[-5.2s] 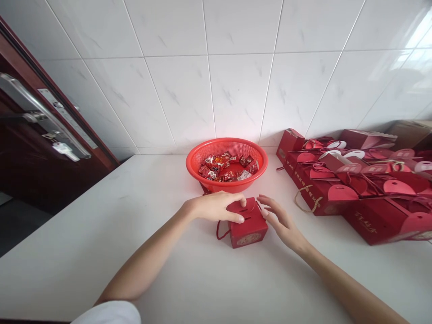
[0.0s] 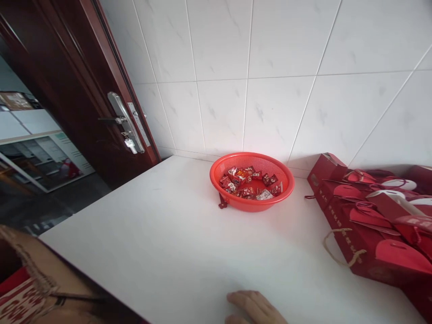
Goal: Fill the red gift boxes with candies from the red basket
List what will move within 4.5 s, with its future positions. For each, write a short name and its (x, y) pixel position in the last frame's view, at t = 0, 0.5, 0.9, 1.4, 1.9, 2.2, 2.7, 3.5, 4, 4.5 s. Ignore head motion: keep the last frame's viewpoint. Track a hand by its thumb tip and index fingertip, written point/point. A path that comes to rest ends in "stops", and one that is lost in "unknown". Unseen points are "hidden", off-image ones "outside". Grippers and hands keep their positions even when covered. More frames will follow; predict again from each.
red gift box with white label and lining: hidden hidden hidden (238, 237) (241, 241) (244, 246) (246, 246) (244, 252) stops

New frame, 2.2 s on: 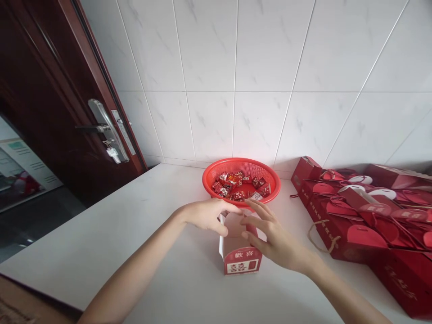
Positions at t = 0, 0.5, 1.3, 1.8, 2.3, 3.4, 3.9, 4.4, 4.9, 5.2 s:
left hand: (227, 237)/(247, 219) (214, 245)/(241, 217) (219, 225)/(235, 217) (228, 180)/(230, 178) (245, 206)/(251, 199) (237, 180)/(240, 180) (236, 183)/(240, 183) (251, 204)/(256, 196) (243, 185)/(251, 175) (246, 179)/(249, 171)
right hand: (244, 232)/(239, 230) (272, 250)/(269, 239) (285, 239)/(272, 230) (280, 226)/(274, 231) (271, 232)/(269, 237) (273, 223)/(271, 225) (255, 170)/(255, 171) (259, 171)/(258, 172) stops

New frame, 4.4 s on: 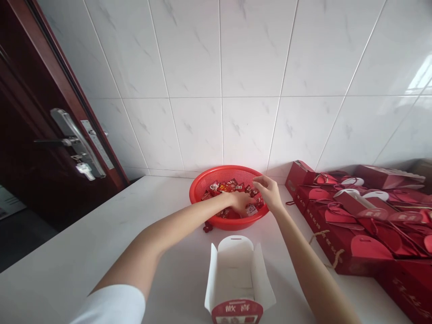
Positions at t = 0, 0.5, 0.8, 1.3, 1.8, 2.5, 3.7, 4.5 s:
handful of wrapped candies: hidden (241, 185) (242, 182) (249, 191) hidden hidden (257, 173) (256, 181)
left hand: (247, 217)/(252, 207) (237, 196)/(245, 184) (240, 189)/(243, 180) (244, 193)/(251, 192) (246, 195)/(243, 195) (256, 198)/(252, 198) (251, 178)/(255, 179) (217, 209)/(217, 202)
right hand: (254, 181)/(253, 182) (255, 182)/(253, 181) (255, 182)/(254, 181) (257, 181)/(256, 179) (257, 181)/(255, 179) (257, 183)/(254, 181) (258, 170)/(251, 174) (252, 177)/(253, 180)

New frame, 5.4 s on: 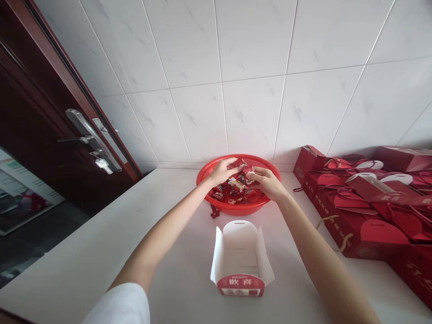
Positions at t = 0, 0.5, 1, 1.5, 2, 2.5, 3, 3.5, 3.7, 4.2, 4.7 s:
handful of wrapped candies: (250, 172) (253, 173) (253, 171) (257, 171) (257, 169) (258, 168) (257, 170) (252, 169) (255, 166) (260, 164) (260, 166)
left hand: (244, 168)/(243, 165) (219, 188)/(220, 187) (221, 196)/(225, 188) (220, 177)/(223, 179) (233, 179)/(237, 177) (223, 190)/(224, 185) (223, 200)/(224, 192) (243, 169)/(234, 172) (256, 172)/(252, 173) (249, 183)/(249, 183) (249, 184)/(246, 184)
right hand: (245, 174)/(247, 175) (247, 175)/(250, 173) (249, 172)/(249, 165) (251, 169)/(252, 165) (252, 170)/(252, 162) (252, 169)/(253, 162) (251, 170)/(252, 164) (252, 168)/(253, 162) (258, 165)/(258, 160) (261, 161)/(263, 161) (261, 161)/(261, 160)

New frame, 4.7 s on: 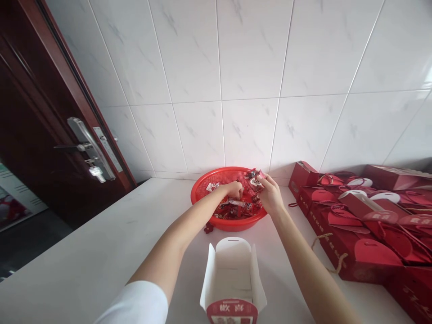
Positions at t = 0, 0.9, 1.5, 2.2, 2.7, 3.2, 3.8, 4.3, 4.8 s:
red gift box with white label and lining: (232, 286) (232, 286) (241, 259) (241, 263) (240, 262) (238, 263) (233, 264) (233, 265) (245, 270)
handful of wrapped candies: (256, 180) (253, 186) (244, 218) (238, 222) (237, 261) (237, 261) (237, 261) hidden hidden
small orange-red wrapped candy: (241, 193) (229, 254) (228, 258) hidden hidden hidden hidden hidden hidden
left hand: (245, 198)/(242, 197) (227, 243)/(233, 241) (229, 232)/(230, 232) (228, 231)/(228, 228) (231, 230)/(237, 224) (230, 230)/(238, 225) (238, 258)/(250, 234) (236, 258)/(251, 219) (248, 261)/(250, 254)
right hand: (257, 175)/(257, 175) (253, 185)/(249, 176) (240, 229)/(233, 224) (234, 233)/(226, 233) (240, 231)/(231, 228) (255, 278)/(257, 271) (247, 296)/(249, 291) (241, 295)/(242, 287) (259, 267)/(258, 262)

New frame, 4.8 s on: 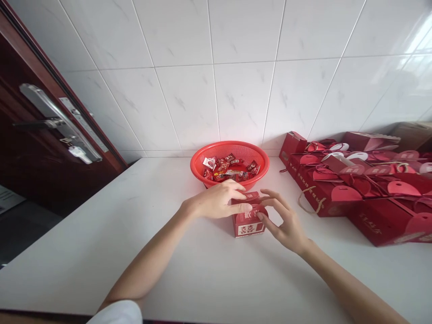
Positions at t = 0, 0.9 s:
red gift box with white label and lining: (248, 217) (257, 211)
right hand: (260, 212)/(259, 209) (252, 218)/(255, 203)

